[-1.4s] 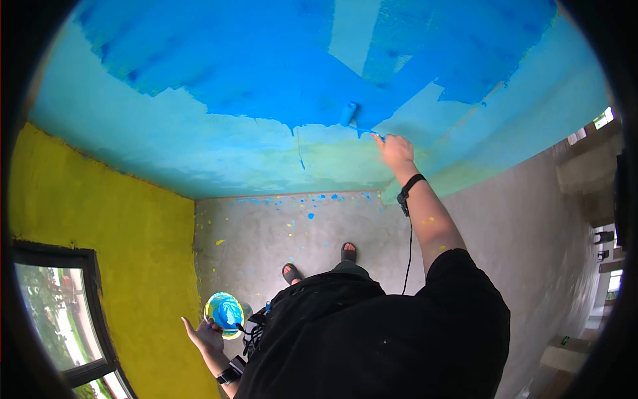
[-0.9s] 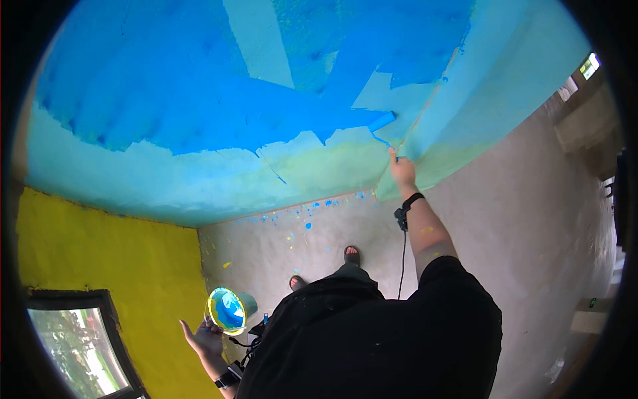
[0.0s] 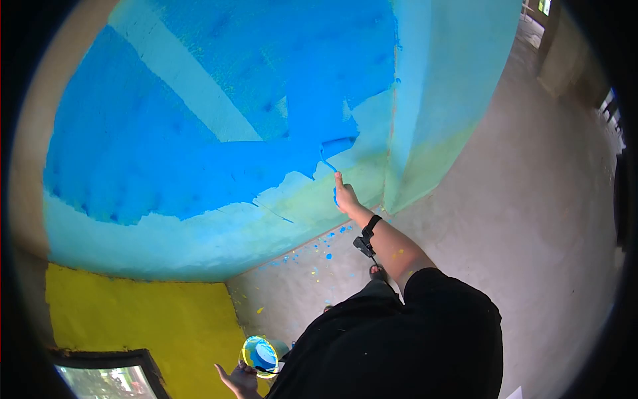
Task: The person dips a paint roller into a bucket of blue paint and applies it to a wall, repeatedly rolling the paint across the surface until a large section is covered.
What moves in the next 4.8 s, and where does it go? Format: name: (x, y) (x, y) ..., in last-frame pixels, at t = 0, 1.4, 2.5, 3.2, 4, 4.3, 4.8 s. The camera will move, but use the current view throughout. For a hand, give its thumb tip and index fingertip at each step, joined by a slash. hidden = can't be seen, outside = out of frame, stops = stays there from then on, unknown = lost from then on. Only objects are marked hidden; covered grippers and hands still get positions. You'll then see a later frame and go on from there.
small blue paint roller: (335, 148) hidden (378, 117) (354, 19) (373, 128) (370, 159) (271, 185)
yellow-rimmed paint bucket: (262, 356) (284, 327) (292, 318) (283, 326) (268, 339) (260, 353) (245, 361)
left hand: (214, 364)/(241, 362) (231, 337)/(261, 332) (236, 324)/(268, 326) (236, 336)/(264, 327) (230, 351)/(255, 345) (228, 364)/(249, 357) (218, 367)/(234, 364)
right hand: (337, 171)/(337, 198) (381, 146)/(384, 167) (387, 141)/(390, 160) (366, 52)/(366, 83) (378, 151)/(385, 173) (368, 189)/(379, 201) (289, 220)/(309, 232)

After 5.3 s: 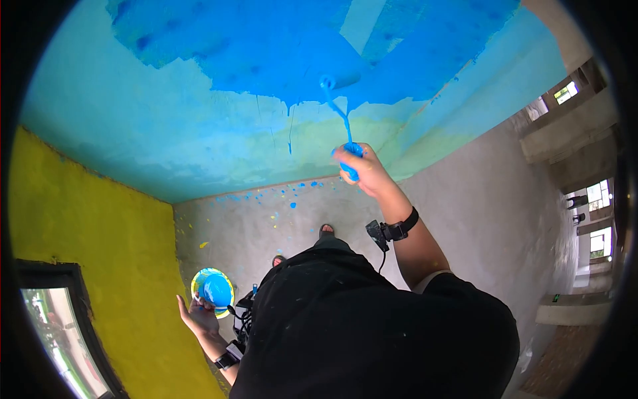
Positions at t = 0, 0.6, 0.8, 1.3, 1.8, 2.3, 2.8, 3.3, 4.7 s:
small blue paint roller: (337, 83) (342, 64) (352, 65) (364, 76) (366, 88) (358, 89) (361, 67) (387, 22) (296, 55)
right hand: (339, 146)/(354, 163) (393, 111)/(357, 149) (396, 113)/(358, 151) (395, 127)/(352, 162) (383, 138)/(350, 166) (375, 129)/(353, 159) (362, 99)/(358, 126) (378, 54)/(375, 77) (329, 73)/(346, 85)

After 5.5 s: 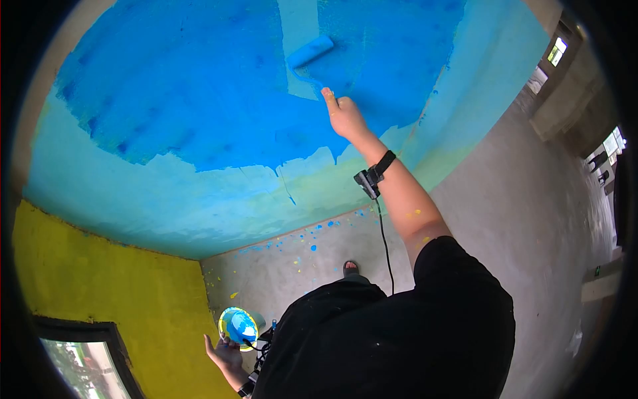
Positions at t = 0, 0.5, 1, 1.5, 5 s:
small blue paint roller: (309, 53) (341, 78) (346, 97) outside outside
yellow-rimmed paint bucket: (239, 328) (241, 343) (237, 336) (239, 331) (214, 324)
left hand: (202, 335)/(223, 336) (203, 342)/(223, 346) (199, 343)/(220, 344) (202, 335)/(225, 327) (181, 331)/(193, 326)
right hand: (324, 91)/(336, 119) (341, 112)/(338, 135) (348, 124)/(353, 147) (355, 21)/(360, 58) outside/(284, 1)

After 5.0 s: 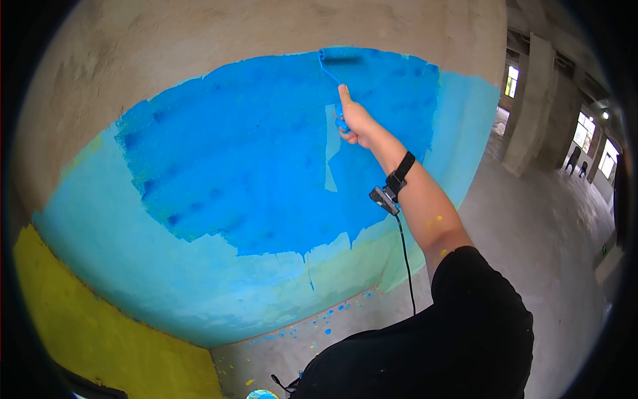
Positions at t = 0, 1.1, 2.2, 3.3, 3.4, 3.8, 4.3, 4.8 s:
small blue paint roller: (339, 54) (334, 156) (307, 301) (321, 342) (324, 340) (316, 319) (315, 234) (317, 179)
yellow-rimmed paint bucket: (262, 395) outside (282, 377) (324, 337) (325, 335) (322, 321) (314, 286) (306, 294)
left hand: outside/(237, 398) outside (255, 384)/(268, 377) (309, 331)/(320, 330) (305, 328)/(318, 328) (294, 305)/(311, 309) (277, 255)/(297, 267) (261, 280)/(286, 286)
right hand: (342, 86)/(336, 117) (334, 186)/(336, 210) (343, 312)/(357, 312) (345, 336)/(350, 334) (346, 334)/(352, 331) (349, 319)/(362, 316) (350, 250)/(361, 255) (347, 203)/(356, 209)

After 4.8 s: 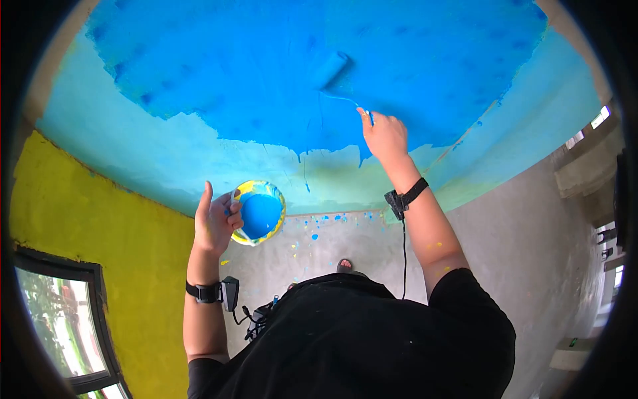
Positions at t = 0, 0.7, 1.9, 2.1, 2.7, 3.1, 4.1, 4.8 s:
small blue paint roller: (331, 71) (343, 44) (369, 49) outside (390, 54) (393, 38) (432, 53) (448, 45)
yellow-rimmed paint bucket: (257, 211) (215, 286) (197, 315) (202, 319) (208, 315) (206, 305) (220, 297) (235, 302)
left hand: (206, 182)/(241, 193) (170, 272)/(199, 275) (156, 318)/(180, 320) (160, 316)/(185, 317) (164, 314)/(191, 312) (163, 305)/(190, 305) (183, 296)/(210, 295) (183, 295)/(210, 295)
right hand: (359, 114)/(371, 127) (345, 93)/(348, 118) (356, 93)/(349, 124) (369, 17)/(367, 56) (380, 98)/(372, 127) (387, 84)/(383, 118) (424, 89)/(416, 117) (442, 84)/(435, 116)

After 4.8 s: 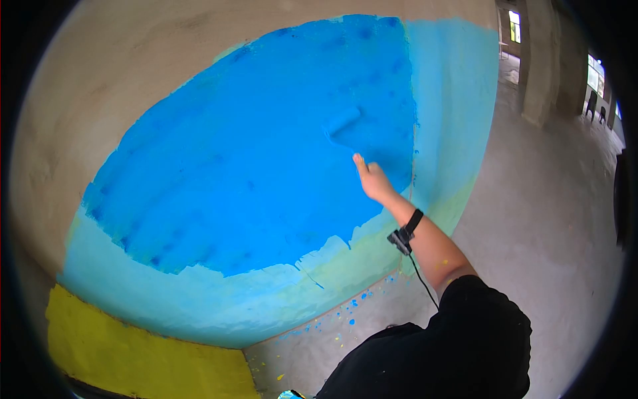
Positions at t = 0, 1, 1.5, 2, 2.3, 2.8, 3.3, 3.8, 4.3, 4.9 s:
small blue paint roller: (341, 121) (368, 119) (376, 97) (384, 75) (389, 61) (400, 73) (402, 93) (402, 124) (400, 144) (402, 200)
yellow-rimmed paint bucket: (290, 396) (294, 382) (294, 377) (295, 372) (295, 369) (298, 366) (301, 359) stops
right hand: (354, 155)/(366, 181) (376, 153)/(382, 179) unknown

